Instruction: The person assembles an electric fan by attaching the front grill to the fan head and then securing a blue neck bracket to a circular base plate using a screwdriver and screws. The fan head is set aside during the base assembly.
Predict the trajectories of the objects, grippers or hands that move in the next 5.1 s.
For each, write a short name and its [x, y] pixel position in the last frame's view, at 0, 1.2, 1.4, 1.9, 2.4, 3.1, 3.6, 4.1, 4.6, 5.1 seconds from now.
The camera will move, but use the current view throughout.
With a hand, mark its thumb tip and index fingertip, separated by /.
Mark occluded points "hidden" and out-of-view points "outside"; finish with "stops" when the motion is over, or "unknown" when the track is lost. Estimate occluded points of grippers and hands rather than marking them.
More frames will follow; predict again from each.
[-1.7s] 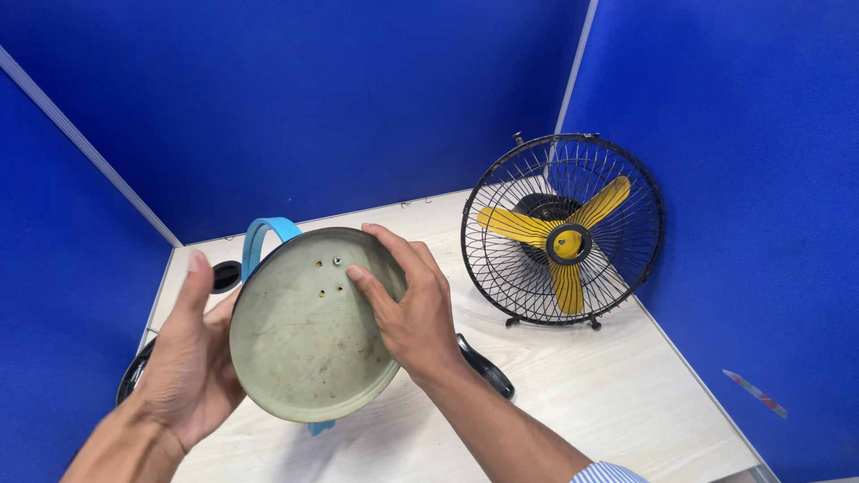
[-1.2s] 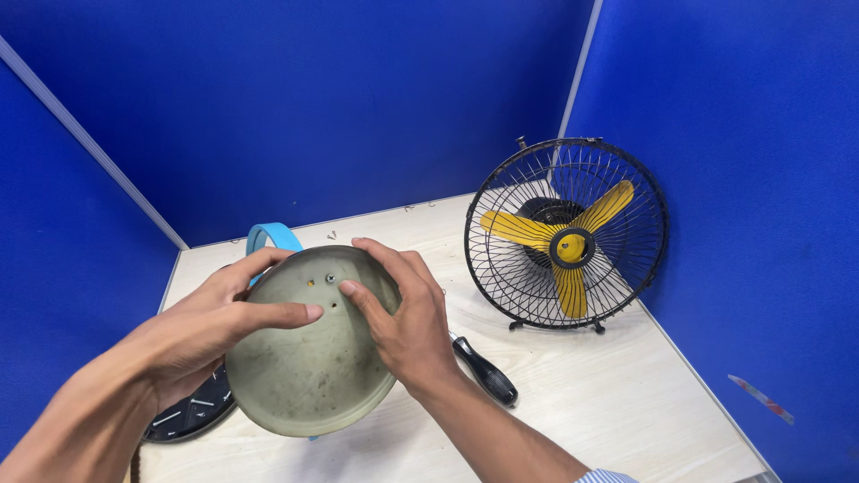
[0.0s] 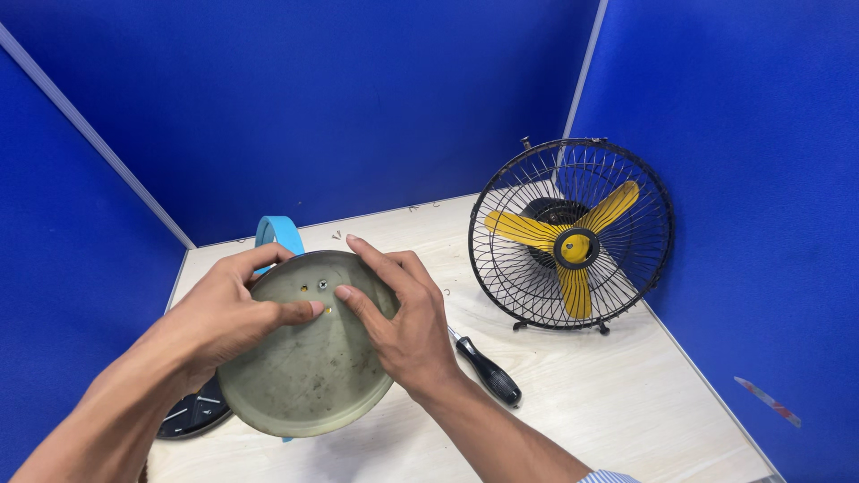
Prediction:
blue curved neck bracket: [278, 229] [296, 233] [301, 232] [302, 233] [290, 235] stops
small metal screw: [322, 284] [332, 281] [332, 280] [337, 282] [337, 281] [342, 278] [345, 276] [345, 276] [340, 278] [339, 286]
left hand: [320, 309]/[311, 277] [323, 307]/[321, 273] [323, 303]/[325, 279] [322, 309]/[326, 284] [324, 315]/[321, 293] [321, 318]/[323, 289] [324, 317]/[314, 289] [324, 313]/[312, 290] [324, 307]/[322, 271] [326, 310]/[321, 283]
right hand: [340, 291]/[347, 243] [344, 289]/[356, 241] [346, 289]/[358, 242] [350, 289]/[361, 243] [351, 289]/[363, 244] [355, 285]/[369, 241] [357, 285]/[371, 242] [356, 285]/[370, 239] [353, 287]/[367, 243] [415, 261]/[402, 251]

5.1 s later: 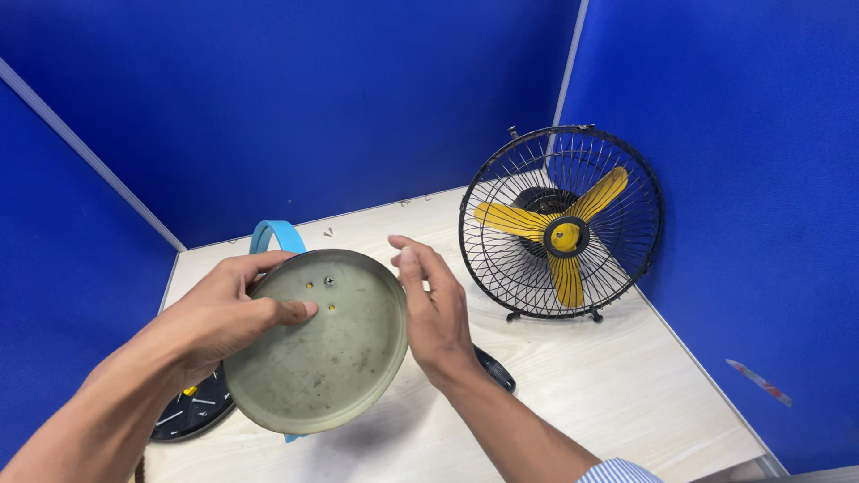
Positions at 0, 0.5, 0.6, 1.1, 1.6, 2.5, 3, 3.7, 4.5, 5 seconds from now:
round grey-green base plate: [317, 342] [311, 335] [306, 333] [303, 333] [306, 335] [309, 339] [330, 345] [311, 326] [265, 272] [237, 244]
blue curved neck bracket: [279, 232] [267, 229] [261, 226] [248, 232] [247, 231] [239, 232] [266, 229] [239, 232] [176, 186] [146, 173]
black-handled screwdriver: [493, 370] [455, 338] [453, 323] [403, 328] [400, 327] [440, 345] [478, 360] stops
small metal screw: [329, 282] [319, 280] [315, 279] [312, 282] [315, 286] [314, 290] [341, 294] hidden hidden [384, 374]
left hand: [315, 307]/[311, 279] [307, 303]/[297, 274] [303, 303]/[292, 269] [294, 311]/[286, 271] [299, 314]/[289, 272] [300, 319]/[294, 277] [321, 321]/[320, 277] [299, 306]/[279, 265] [245, 253]/[234, 215] [217, 230]/[213, 196]
right hand: [405, 255]/[392, 245] [451, 348]/[457, 327] [445, 332]/[450, 313] [387, 335]/[396, 326] [384, 337]/[392, 325] [429, 356]/[436, 333] [340, 296]/[346, 294] [387, 335]/[393, 333] [321, 390]/[325, 385] [259, 379]/[239, 371]

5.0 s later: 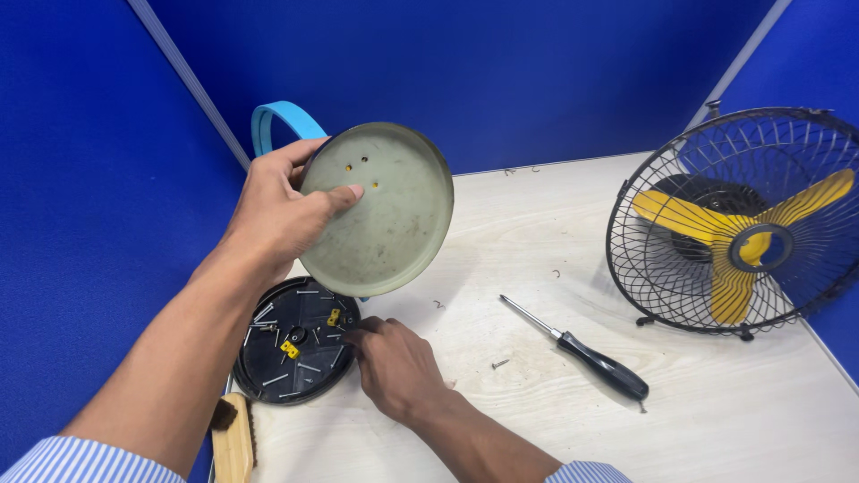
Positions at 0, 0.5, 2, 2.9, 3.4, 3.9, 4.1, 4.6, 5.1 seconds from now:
round grey-green base plate: [374, 209] [370, 195] [379, 207] [447, 292] [457, 311] [458, 318] [460, 320] [467, 325] [442, 308]
blue curved neck bracket: [295, 118] [284, 117] [298, 133] [386, 187] [394, 201] [394, 199] [396, 199] [404, 208] [375, 198]
black-handled screwdriver: [585, 354] [585, 354] [585, 354] [585, 354] [585, 354] [585, 354] [585, 354] [585, 354] [542, 345]
long silver screw: hidden hidden hidden [482, 242] [469, 260] [473, 266] [471, 268] [472, 258] [442, 260]
round black tray of screws: [295, 339] [291, 337] [324, 383] outside stops
left hand: [358, 192]/[353, 152] [349, 179]/[345, 144] [361, 192]/[355, 159] [443, 269]/[425, 219] [457, 290]/[434, 237] [456, 297]/[438, 245] [459, 299]/[441, 247] [466, 301]/[442, 249] [434, 291]/[414, 240]
right hand: [368, 352]/[348, 339] [357, 359]/[334, 348] [387, 353]/[380, 351] [491, 252]/[485, 248] [477, 267]/[473, 267] [478, 267]/[476, 269] [474, 271]/[473, 276] [475, 262]/[487, 292] [534, 364]/[550, 338]

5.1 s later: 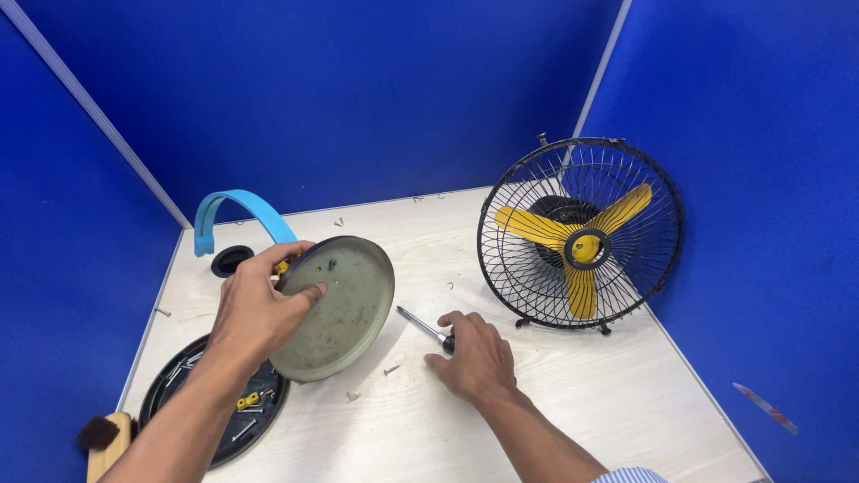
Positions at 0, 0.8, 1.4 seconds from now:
black-handled screwdriver: [448, 343] [436, 303] [405, 295]
right hand: [429, 357]/[445, 333] [417, 311]/[425, 283] [393, 305]/[394, 291]

